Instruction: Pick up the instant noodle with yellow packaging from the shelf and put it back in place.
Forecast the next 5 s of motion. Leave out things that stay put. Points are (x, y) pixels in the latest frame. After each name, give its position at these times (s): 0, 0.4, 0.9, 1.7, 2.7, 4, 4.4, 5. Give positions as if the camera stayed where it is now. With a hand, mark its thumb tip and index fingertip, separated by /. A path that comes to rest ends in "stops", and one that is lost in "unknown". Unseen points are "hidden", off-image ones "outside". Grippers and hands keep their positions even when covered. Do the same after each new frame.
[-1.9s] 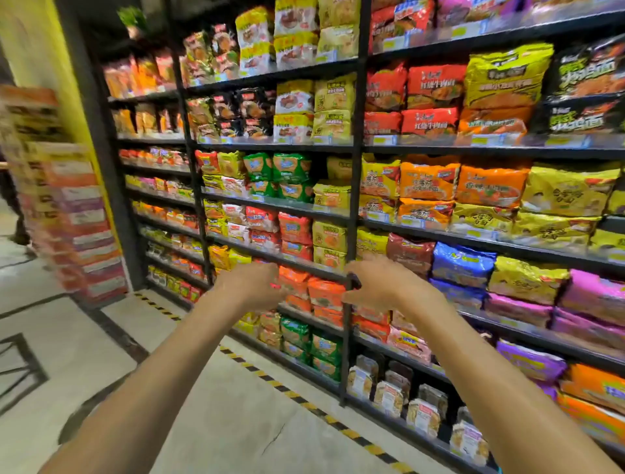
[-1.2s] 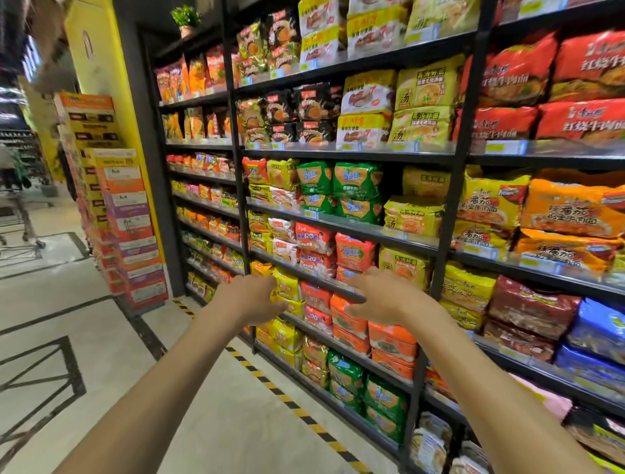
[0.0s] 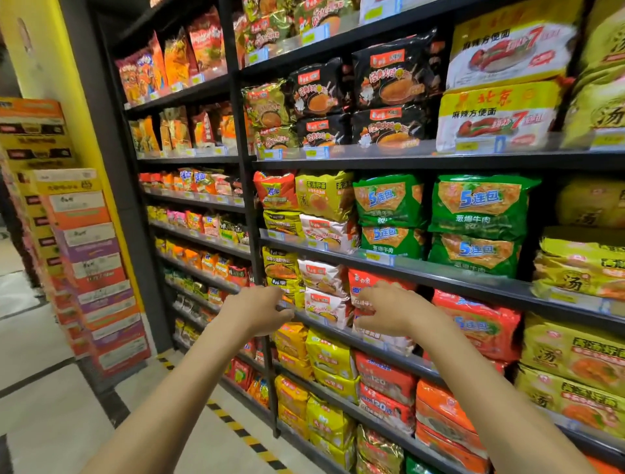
yellow instant noodle multipack: (324, 194) (324, 194) (324, 194) (324, 194) (322, 193) (288, 202) (304, 236) (421, 316)
left hand: (295, 310)/(278, 300) (304, 267)/(296, 255) (293, 233)/(291, 229) (299, 203)/(291, 183) (311, 211)/(295, 183) (271, 224)/(261, 199) (282, 253)/(279, 224) (376, 329)/(378, 279)
right hand: (354, 320)/(357, 293) (340, 276)/(348, 260) (313, 237)/(324, 222) (320, 209)/(332, 185) (325, 212)/(331, 185) (284, 226)/(303, 196) (294, 258)/(321, 231) (409, 356)/(473, 320)

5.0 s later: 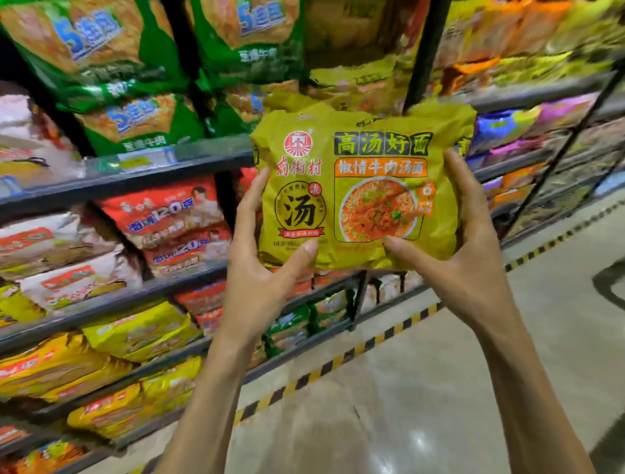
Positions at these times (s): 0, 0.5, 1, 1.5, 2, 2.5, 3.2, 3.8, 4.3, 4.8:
yellow instant noodle multipack: (359, 188) (464, 154) (436, 92) (418, 21) (401, 5) (385, 16) (377, 16) (375, 15) (379, 18) (388, 13)
left hand: (314, 241)/(267, 172) (411, 195)/(379, 140) (403, 141)/(373, 89) (375, 76)/(350, 21) (359, 68)/(345, 11) (349, 71)/(335, 24) (340, 57)/(320, 14) (335, 55)/(319, 18) (338, 62)/(325, 25) (345, 49)/(339, 5)
right hand: (388, 239)/(447, 153) (481, 201)/(532, 136) (450, 147)/(490, 75) (424, 76)/(460, 0) (401, 68)/outside (388, 71)/(413, 13) (377, 59)/(397, 5) (372, 52)/(394, 1) (377, 60)/(400, 9) (386, 47)/outside

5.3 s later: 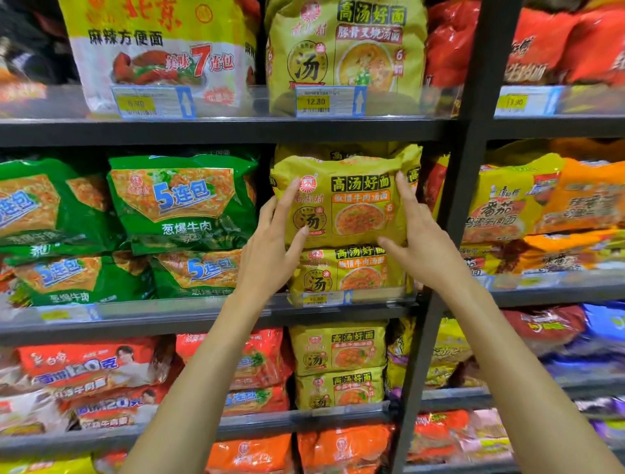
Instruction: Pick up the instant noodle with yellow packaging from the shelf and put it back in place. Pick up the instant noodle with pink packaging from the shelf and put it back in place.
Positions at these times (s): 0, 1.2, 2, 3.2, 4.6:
yellow instant noodle multipack: (347, 198) (366, 211) hidden hidden hidden
left hand: (307, 227)/(295, 178) (578, 432)/(546, 386) unknown
right hand: (378, 238)/(403, 171) outside unknown

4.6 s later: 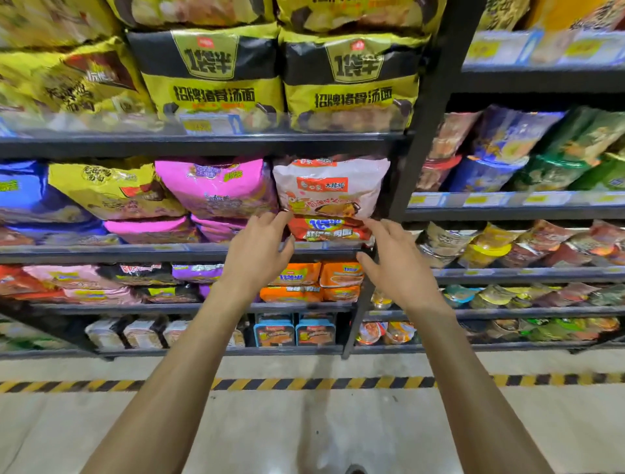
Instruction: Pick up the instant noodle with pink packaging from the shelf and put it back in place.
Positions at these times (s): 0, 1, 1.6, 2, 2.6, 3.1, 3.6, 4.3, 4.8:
pink instant noodle multipack: (330, 187) (330, 187) (331, 186) (325, 193) (321, 205) (306, 238) (164, 232) outside outside
left hand: (291, 236)/(288, 214) (314, 204)/(283, 175) (313, 213)/(283, 180) (309, 223)/(278, 191) (307, 239)/(270, 199) (294, 284)/(249, 234) (171, 309)/(56, 238) outside unknown
right hand: (360, 251)/(366, 217) (344, 211)/(373, 180) (347, 212)/(376, 184) (343, 224)/(371, 193) (343, 240)/(371, 202) (340, 280)/(365, 227) (250, 276)/(258, 175) (87, 373)/(28, 249) outside

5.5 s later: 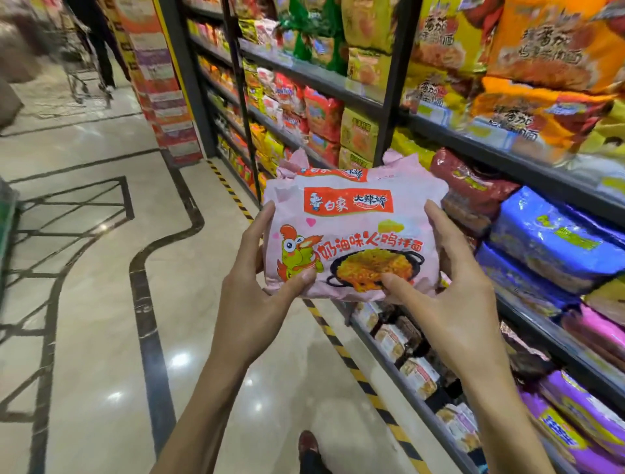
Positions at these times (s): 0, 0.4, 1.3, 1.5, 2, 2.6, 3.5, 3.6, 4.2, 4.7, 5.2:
pink instant noodle multipack: (352, 230) (285, 130) (182, 57) (179, 55) (186, 32) (207, 20) outside outside outside outside outside
left hand: (313, 272)/(273, 203) (263, 168)/(234, 119) (174, 82)/(158, 48) (172, 78)/(159, 49) (180, 55)/(169, 29) (205, 43)/(199, 19) (230, 13)/outside (232, 12)/outside (247, 18)/outside (254, 18)/outside (256, 14)/outside
right hand: (386, 279)/(430, 202) (313, 167)/(336, 111) (203, 85)/(214, 47) (197, 81)/(208, 49) (198, 57)/(204, 27) (215, 45)/(219, 15) (237, 15)/outside (240, 15)/outside (258, 22)/outside (265, 21)/outside (264, 16)/outside

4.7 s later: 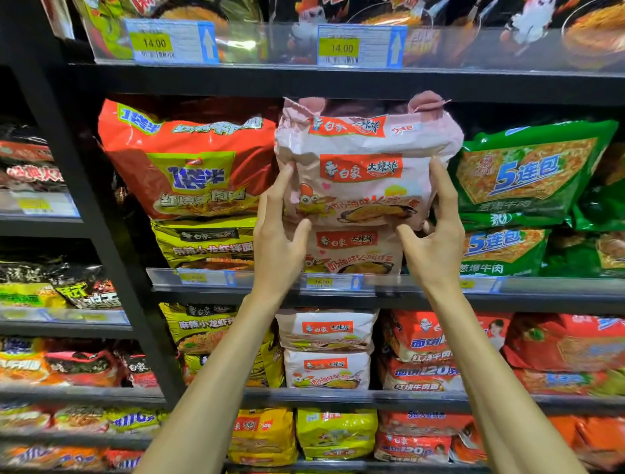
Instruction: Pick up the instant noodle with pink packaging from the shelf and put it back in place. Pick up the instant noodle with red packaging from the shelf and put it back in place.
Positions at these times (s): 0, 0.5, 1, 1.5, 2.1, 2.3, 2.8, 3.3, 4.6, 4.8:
red instant noodle multipack: (188, 160) (188, 160) (188, 160) (188, 160) (188, 160) (188, 160) (188, 160) (188, 160) (208, 158) (208, 162)
left hand: (305, 219)/(285, 169) (306, 207)/(281, 157) (307, 209)/(281, 156) (300, 219)/(280, 160) (282, 300)/(284, 256) (284, 311)/(285, 262) (210, 334)/(206, 284) (145, 264)/(140, 229) (190, 214)/(125, 157) (183, 221)/(117, 161)
right hand: (402, 226)/(433, 161) (387, 211)/(419, 153) (388, 211)/(420, 149) (400, 222)/(421, 152) (374, 304)/(370, 247) (372, 319)/(369, 263) (306, 327)/(299, 266) (233, 270)/(244, 222) (227, 211)/(247, 152) (228, 219)/(242, 162)

